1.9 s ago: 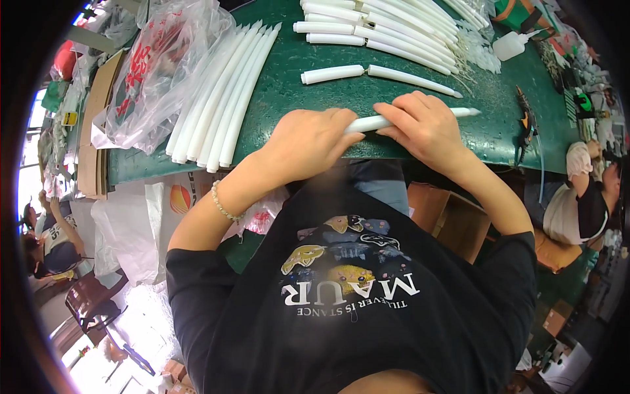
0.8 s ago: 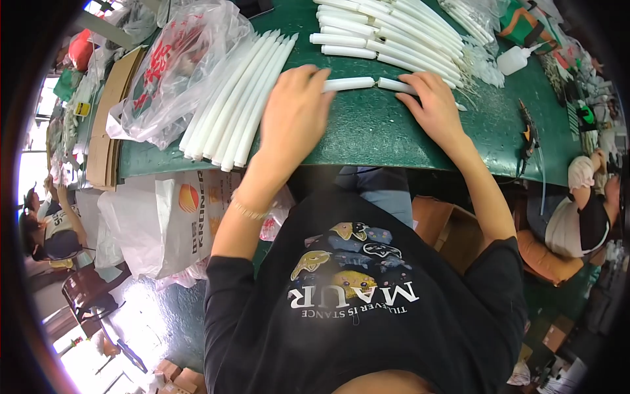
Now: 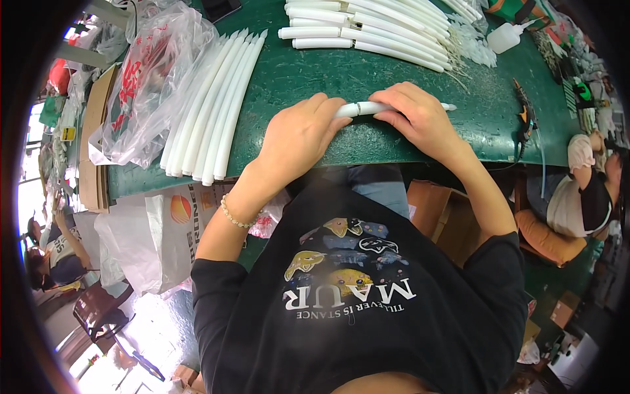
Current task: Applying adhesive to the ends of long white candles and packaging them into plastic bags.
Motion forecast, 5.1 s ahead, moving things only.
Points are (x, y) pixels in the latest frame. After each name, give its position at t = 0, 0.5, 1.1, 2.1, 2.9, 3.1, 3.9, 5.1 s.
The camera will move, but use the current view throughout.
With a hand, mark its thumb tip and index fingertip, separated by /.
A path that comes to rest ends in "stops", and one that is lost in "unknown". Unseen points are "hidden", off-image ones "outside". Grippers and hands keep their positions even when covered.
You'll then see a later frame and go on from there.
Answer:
long white candle: (370, 107) (376, 121) (370, 113) (245, 107) hidden hidden hidden hidden
bundle of white candles: (210, 106) (210, 106) (210, 106) (226, 106) (208, 23) (215, 40) (162, 93) (101, 120)
clear plastic bag with red print: (150, 87) (150, 87) (150, 87) (150, 87) (150, 87) (150, 87) (150, 87) (199, 103)
left hand: (346, 121)/(338, 108) (350, 132)/(342, 123) (347, 130)/(335, 121) (190, 91)/(192, 85) (202, 33)/(187, 21) (213, 71)/(197, 42) (152, 79)/(131, 60) (92, 83)/(76, 84)
right hand: (381, 115)/(377, 99) (374, 133)/(373, 116) (369, 126)/(364, 110) (267, 83)/(271, 76) (187, 21)/outside (210, 59)/(221, 22) (217, 103)/(190, 60) (175, 57)/(188, 29)

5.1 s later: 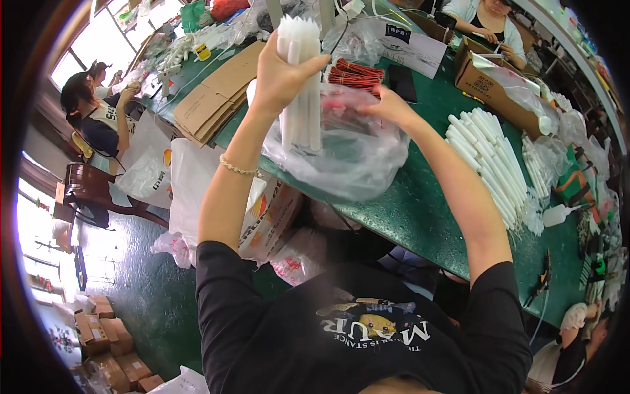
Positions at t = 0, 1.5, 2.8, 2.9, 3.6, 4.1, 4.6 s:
bundle of white candles: (300, 87) (346, 147) (297, 103) (297, 104) (300, 108) (303, 112) (303, 112)
clear plastic bag with red print: (340, 143) (315, 116) (307, 115) (311, 116) (300, 122) (306, 118) (306, 118)
left hand: (327, 57)/(306, 37) (391, 166)/(411, 144) (297, 83)/(291, 72) (294, 85)/(285, 74) (304, 86)/(292, 87) (403, 129)/(406, 120) (443, 159)/(456, 144)
right hand: (359, 98)/(372, 84) (370, 98)/(375, 100) (395, 123)/(385, 121) (397, 111)/(380, 110) (388, 147)/(381, 138) (490, 217)/(494, 210) (484, 199)/(496, 187)

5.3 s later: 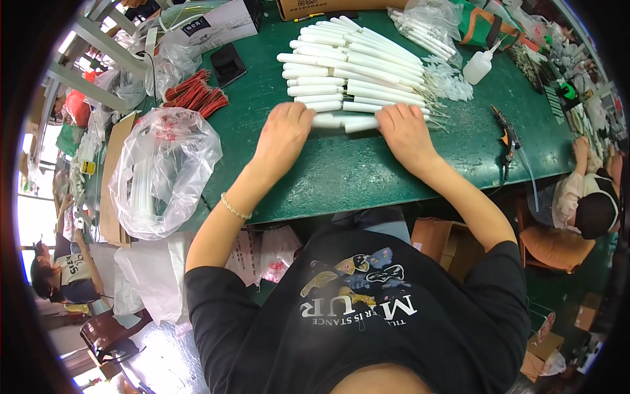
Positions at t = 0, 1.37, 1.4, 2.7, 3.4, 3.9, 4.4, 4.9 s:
bunch of two-piece white candles: (344, 122) (346, 153) stops
bunch of two-piece white candles: (344, 98) (345, 103) (345, 102) (341, 106) (345, 115) stops
left hand: (305, 126)/(312, 110) (314, 102)/(313, 92) (314, 102)/(314, 93) (315, 102)/(311, 89) (308, 89)/(306, 80) (303, 91)/(303, 82) (286, 85)/(288, 77) (298, 95)/(303, 88)
right hand: (381, 128)/(379, 113) (378, 109)/(380, 95) (378, 109)/(380, 96) (375, 100)/(380, 96) (375, 97)/(377, 87) (375, 97)/(376, 90) (376, 94)/(377, 86) (384, 96)/(380, 89)

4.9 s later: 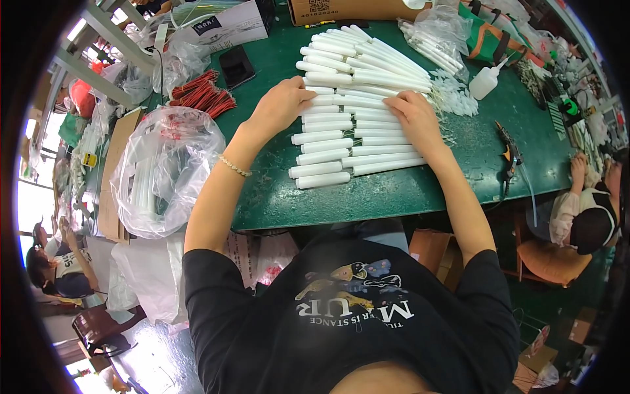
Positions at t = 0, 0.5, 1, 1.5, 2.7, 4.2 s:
bunch of two-piece white candles: (349, 162) (349, 162) (349, 162) (349, 162) (349, 162) (353, 179)
left hand: (306, 102)/(312, 95) (316, 109)/(320, 95) (322, 107)/(322, 92) (321, 106)/(321, 92) (310, 121)/(302, 100) (322, 201)/(307, 161)
right hand: (392, 108)/(387, 101) (387, 113)/(387, 104) (384, 101)/(391, 105) (382, 100)/(385, 99) (423, 185)/(431, 164) (420, 134)/(423, 120)

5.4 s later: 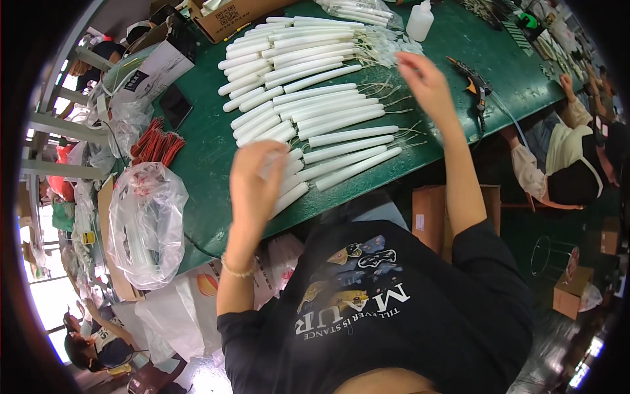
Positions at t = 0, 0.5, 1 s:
hot glue gun: (474, 86) (473, 83) (460, 97)
left hand: (281, 156)/(280, 144) (377, 169)/(379, 154) (406, 145)/(406, 140)
right hand: (402, 68)/(398, 54) (464, 91)/(478, 98) (445, 111)/(446, 105)

